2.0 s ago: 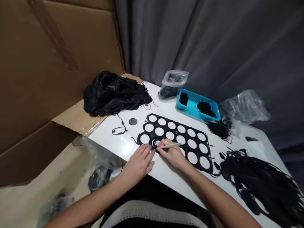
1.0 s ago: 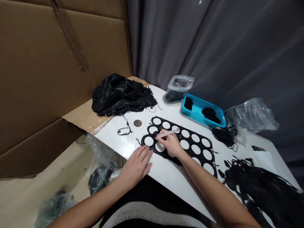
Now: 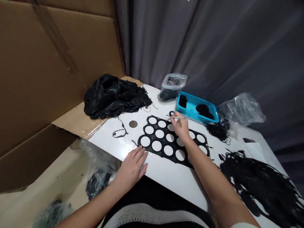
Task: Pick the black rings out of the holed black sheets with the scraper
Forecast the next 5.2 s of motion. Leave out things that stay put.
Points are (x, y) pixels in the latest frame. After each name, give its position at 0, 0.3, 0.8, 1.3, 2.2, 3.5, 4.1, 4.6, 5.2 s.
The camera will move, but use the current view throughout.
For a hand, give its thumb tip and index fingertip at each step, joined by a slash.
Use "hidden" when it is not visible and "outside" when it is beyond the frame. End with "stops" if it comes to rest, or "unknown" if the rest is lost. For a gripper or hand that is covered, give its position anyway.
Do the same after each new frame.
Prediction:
white pen-shaped scraper: (178, 117) (188, 131) (184, 138) (185, 130) (185, 154) (222, 145) (210, 135) (208, 134) (199, 132)
bunch of black rings: (171, 115) (173, 130) (170, 136) (176, 129) (168, 149) (200, 145) (184, 141) (184, 140) (181, 138)
left hand: (146, 163)/(148, 154) (160, 156)/(163, 148) (168, 155)/(171, 145) (168, 155)/(171, 145) (165, 166)/(169, 156) (149, 122)/(152, 119) (189, 123)/(198, 137) (181, 118)/(195, 133) (185, 132)/(188, 129)
right hand: (171, 118)/(171, 121) (177, 132)/(180, 136) (173, 138)/(175, 141) (184, 129)/(181, 130) (171, 153)/(174, 157) (208, 142)/(213, 147) (197, 136)/(199, 140) (197, 135)/(200, 139) (188, 138)/(193, 138)

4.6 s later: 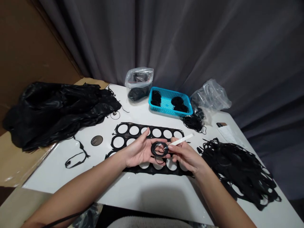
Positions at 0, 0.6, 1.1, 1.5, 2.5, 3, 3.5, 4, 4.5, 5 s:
white pen-shaped scraper: (181, 141) (171, 140) (172, 83) (158, 87) hidden hidden (251, 146) (192, 133) (191, 133) (182, 144)
bunch of black rings: (159, 149) (156, 147) (164, 92) (154, 97) (156, 94) stops
left hand: (150, 128)/(168, 141) (156, 144)/(160, 137) (147, 130)/(150, 128) (152, 139)/(155, 139) unknown
right hand: (169, 146)/(175, 148) (160, 152)/(167, 148) (159, 90)/(165, 90) (152, 92)/(153, 93) unknown

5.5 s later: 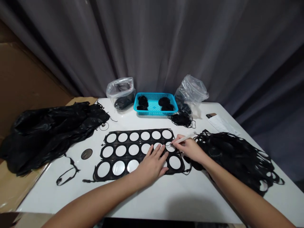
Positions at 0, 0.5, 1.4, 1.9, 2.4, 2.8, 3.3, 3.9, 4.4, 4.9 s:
white pen-shaped scraper: (183, 139) (183, 145) (195, 149) (191, 166) (196, 157) (183, 160) (176, 168) (192, 141) (171, 147) (171, 150)
bunch of thin black rings: (169, 145) (169, 147) (176, 152) (174, 163) (184, 149) (165, 167) (161, 166) (181, 139) (158, 149) (157, 150)
left hand: (169, 168)/(169, 153) (169, 169)/(170, 155) (170, 185)/(175, 169) (169, 188)/(175, 172) (169, 187)/(175, 172) (158, 193)/(162, 175) (157, 193)/(162, 176) (157, 195)/(162, 178) (156, 172)/(157, 157) unknown
right hand: (174, 142)/(175, 145) (172, 149)/(172, 151) (182, 152)/(183, 155) (179, 167)/(179, 171) (191, 153)/(187, 151) (170, 164)/(171, 167) (165, 171)/(166, 176) (183, 140)/(183, 143) (161, 152)/(162, 154) (160, 153)/(161, 156)

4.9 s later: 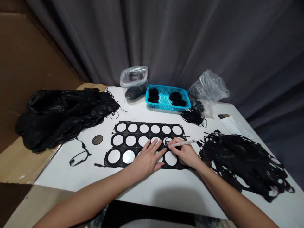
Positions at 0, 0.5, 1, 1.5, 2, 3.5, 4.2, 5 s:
white pen-shaped scraper: (182, 144) (182, 143) (177, 152) (217, 128) (210, 148) hidden (217, 171) (190, 120)
bunch of thin black rings: (167, 142) (167, 142) (167, 142) (195, 126) (183, 153) (202, 164) (201, 169) (178, 123)
right hand: (170, 146)/(171, 149) (170, 145)/(170, 148) (171, 145)/(167, 144) (200, 124)/(202, 129) (189, 152)/(196, 154) (208, 166)/(209, 162) (206, 170)/(205, 164) (177, 121)/(178, 124)

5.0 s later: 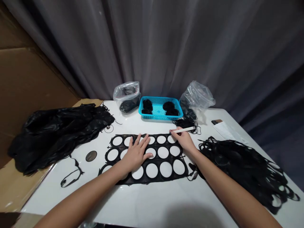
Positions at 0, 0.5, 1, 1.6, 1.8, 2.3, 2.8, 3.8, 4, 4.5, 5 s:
white pen-shaped scraper: (183, 130) (170, 134) (169, 136) (164, 148) (177, 123) (175, 126) (156, 137) (149, 132) (144, 138) (143, 139) (155, 126)
bunch of thin black rings: (172, 133) hidden hidden (159, 138) (169, 124) (162, 132) (147, 142) (139, 140) (141, 138) (145, 132) (149, 127)
left hand: (152, 152)/(152, 138) (150, 146)/(148, 133) (117, 137)/(118, 137) (156, 160)/(157, 146) unknown
right hand: (171, 131)/(173, 134) (161, 137)/(163, 139) (160, 141)/(162, 142) (160, 144)/(157, 144) (172, 125)/(171, 127) (161, 129)/(166, 129) (148, 142)/(150, 144) (138, 138)/(143, 138) (135, 145)/(139, 146) (135, 145)/(139, 146) (152, 128)/(151, 131)

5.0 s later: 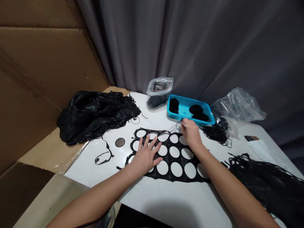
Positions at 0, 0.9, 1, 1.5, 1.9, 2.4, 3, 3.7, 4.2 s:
white pen-shaped scraper: (186, 125) (165, 133) (161, 134) (157, 141) (179, 119) (159, 125) (148, 133) (163, 115) (148, 147)
bunch of thin black rings: (179, 125) (159, 131) (158, 131) (153, 132) (167, 123) (149, 128) (139, 135) (158, 117) (136, 149)
left hand: (163, 159)/(162, 144) (151, 155)/(149, 141) (151, 156)/(150, 142) (151, 156)/(150, 142) (151, 156)/(149, 143) (144, 154)/(140, 142) (143, 154)/(139, 142) (142, 153)/(140, 142) (139, 169)/(138, 157)
right hand: (182, 126)/(180, 129) (154, 137)/(159, 139) (152, 138)/(154, 140) (151, 142)/(152, 145) (170, 120)/(172, 123) (148, 131)/(152, 132) (139, 138)/(143, 140) (159, 116)/(159, 119) (139, 153)/(143, 156)

